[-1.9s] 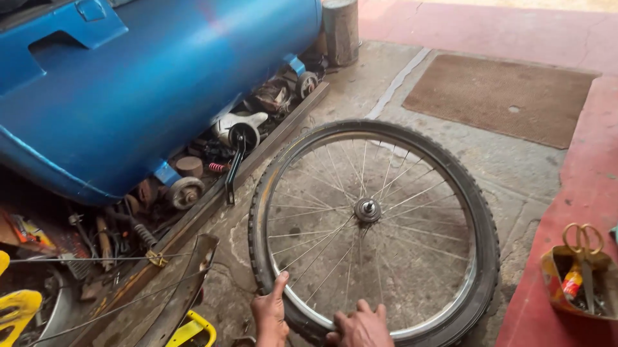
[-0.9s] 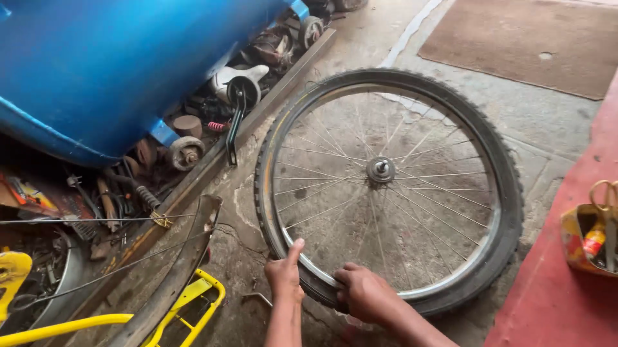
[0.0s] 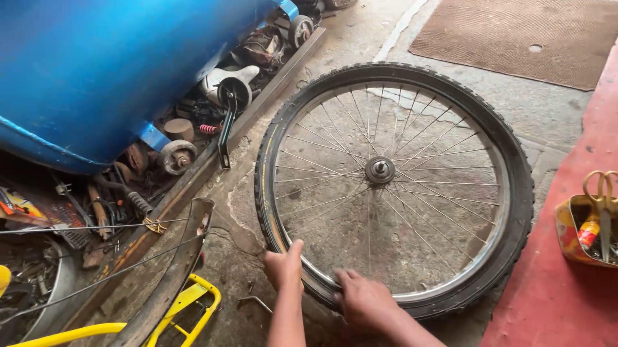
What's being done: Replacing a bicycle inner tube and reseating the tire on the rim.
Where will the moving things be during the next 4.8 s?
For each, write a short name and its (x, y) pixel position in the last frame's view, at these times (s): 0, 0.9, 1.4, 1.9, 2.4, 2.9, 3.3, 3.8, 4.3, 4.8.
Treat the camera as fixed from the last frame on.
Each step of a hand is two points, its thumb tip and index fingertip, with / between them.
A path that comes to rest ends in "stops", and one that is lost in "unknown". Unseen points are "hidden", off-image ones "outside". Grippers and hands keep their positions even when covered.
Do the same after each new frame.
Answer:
bicycle wheel with black knobby tire: (386, 183) (383, 180) (379, 186) (382, 181) (385, 185) (386, 181) (376, 181) (376, 185) stops
left hand: (300, 244)/(278, 254) (306, 250)/(292, 244) (291, 233)/(265, 251) (297, 242)/(292, 244) (306, 241)/(297, 247) (313, 251)/(280, 276) (325, 251)/(290, 272) (350, 282)/(341, 274) (352, 316)/(361, 296) (371, 321)/(362, 292)
right hand: (337, 292)/(338, 273) (318, 288)/(315, 261) (326, 293)/(332, 283) (331, 298)/(334, 287) (327, 300)/(343, 290) (340, 294)/(337, 281) (346, 291)/(344, 278) (366, 305)/(364, 285) (385, 296)/(362, 269) (385, 294)/(364, 269)

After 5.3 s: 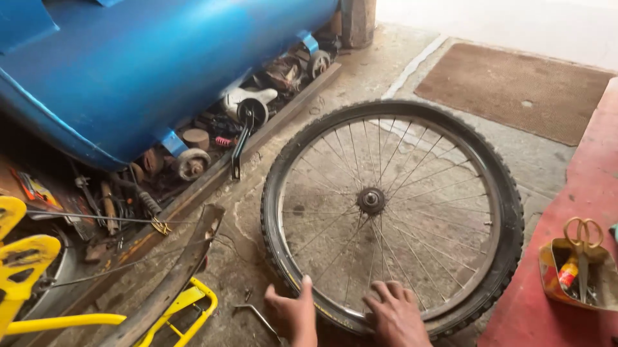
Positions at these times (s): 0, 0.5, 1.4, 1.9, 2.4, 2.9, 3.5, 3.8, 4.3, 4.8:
bicycle wheel with black knobby tire: (381, 211) (386, 208) (389, 210) (392, 218) (395, 210) (372, 219) (378, 219) (382, 222) (368, 212) (376, 206)
metal tire lever: hidden hidden hidden hidden hidden hidden hidden hidden (397, 288) (374, 286)
left hand: (328, 287)/(299, 274) (322, 279)/(303, 292) (300, 252)/(285, 265) (299, 266)/(297, 274) (298, 241)/(282, 252) (282, 271)/(260, 282) (355, 346)/(341, 297) outside/(349, 307) (347, 328)/(352, 309) (344, 334)/(349, 306)
right hand: (368, 316)/(357, 293) (354, 328)/(361, 309) (314, 296)/(321, 271) (334, 306)/(342, 304) (305, 287)/(315, 267) (361, 318)/(362, 318) outside outside/(432, 345) (403, 261)/(408, 245) (369, 292)/(368, 278)

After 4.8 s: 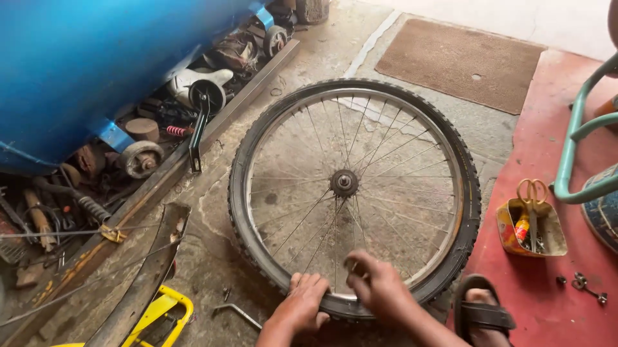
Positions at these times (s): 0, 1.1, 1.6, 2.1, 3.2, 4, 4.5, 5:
bicycle wheel with black knobby tire: (349, 192) (338, 190) (336, 196) (347, 192) (358, 176) (346, 168) stops
metal tire lever: (351, 272) (349, 315) hidden hidden (349, 300) (363, 293) (370, 289) (350, 239)
left hand: (325, 321)/(328, 294) (332, 320)/(338, 299) (342, 284)/(334, 263) (268, 245)/(250, 255) (290, 243)/(285, 248) (357, 278)/(349, 267) (326, 282)/(319, 243) (327, 290)/(321, 265)
right hand: (348, 278)/(345, 264) outside unknown

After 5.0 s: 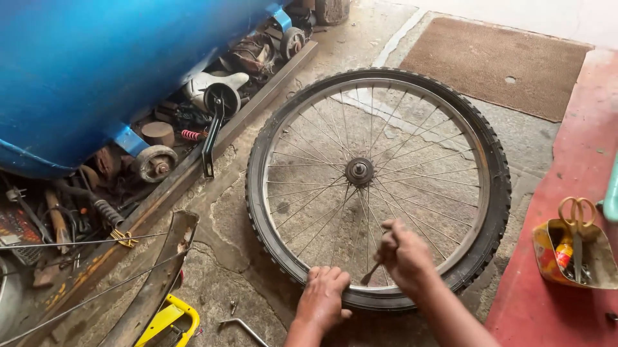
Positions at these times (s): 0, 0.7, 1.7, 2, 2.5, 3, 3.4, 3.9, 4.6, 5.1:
bicycle wheel with black knobby tire: (369, 181) (379, 182) (364, 181) (372, 183) (370, 182) (372, 177) (373, 180) (359, 178) (348, 179) (351, 176)
metal tire lever: (378, 262) (375, 314) (398, 315) (390, 264) (373, 264) (373, 294) (373, 313) (368, 311) (361, 308) (383, 312)
left hand: (350, 316)/(344, 289) (347, 316)/(353, 280) (369, 315)/(363, 296) (374, 324)/(354, 288) (373, 317)/(352, 282) (360, 320)/(351, 261) (346, 317)/(347, 279) (348, 309)/(344, 280) (341, 306)/(339, 277) (416, 283)/(406, 258)
right hand: (395, 218)/(380, 224) outside outside (408, 216)/(388, 232) (380, 219)/(368, 235) (341, 284)/(341, 292) outside (379, 289)/(371, 290) (342, 345)/(345, 344) unknown

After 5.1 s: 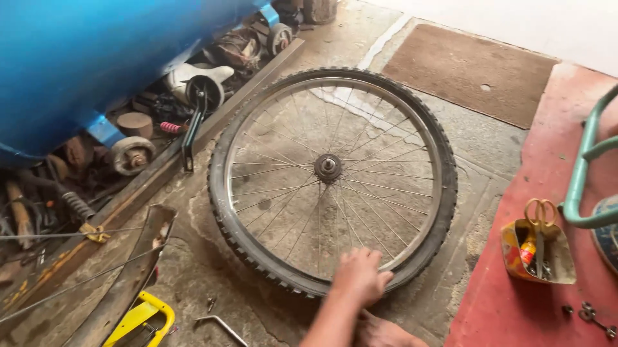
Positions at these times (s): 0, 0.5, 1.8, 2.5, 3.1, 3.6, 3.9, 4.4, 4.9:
bicycle wheel with black knobby tire: (330, 176) (341, 191) (336, 180) (326, 181) (325, 180) (301, 184) (343, 184) (321, 182) (323, 179)
metal tire lever: (358, 309) (377, 312) (358, 305) (351, 254) (351, 298) (378, 304) (392, 307) (344, 258) (347, 255)
left hand: (389, 282)/(381, 258) (363, 301)/(352, 276) (318, 304)/(317, 275) (323, 296)/(330, 286) (322, 298)/(329, 276) (343, 297)/(338, 276) (336, 309)/(320, 283) (333, 318)/(323, 283) (336, 313)/(326, 278)

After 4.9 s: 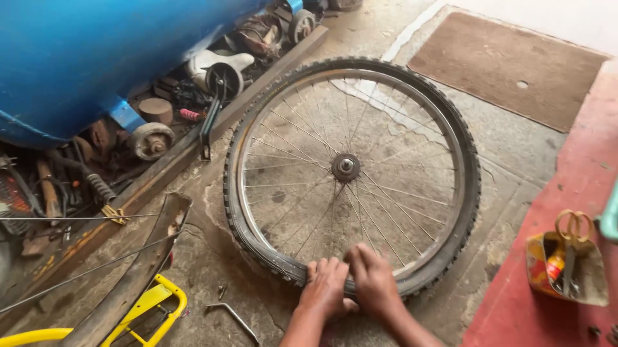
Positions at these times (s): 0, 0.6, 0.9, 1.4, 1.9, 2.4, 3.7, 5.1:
metal tire lever: (371, 254) (375, 251) (378, 250) (377, 279) (377, 305) hidden (360, 257) (366, 265)
left hand: (356, 311)/(347, 274) (357, 299)/(350, 269) (358, 306)/(350, 279) (359, 306)/(353, 277) (357, 302)/(348, 273) (267, 219)/(261, 237) (344, 305)/(343, 269) (341, 292)/(348, 281)
right hand: (354, 249)/(350, 261) (352, 267)/(349, 273) (377, 203)/(369, 214) (367, 286)/(364, 293) outside/(355, 345) (351, 280)/(346, 283) (349, 222)/(347, 236) (366, 229)/(363, 244)

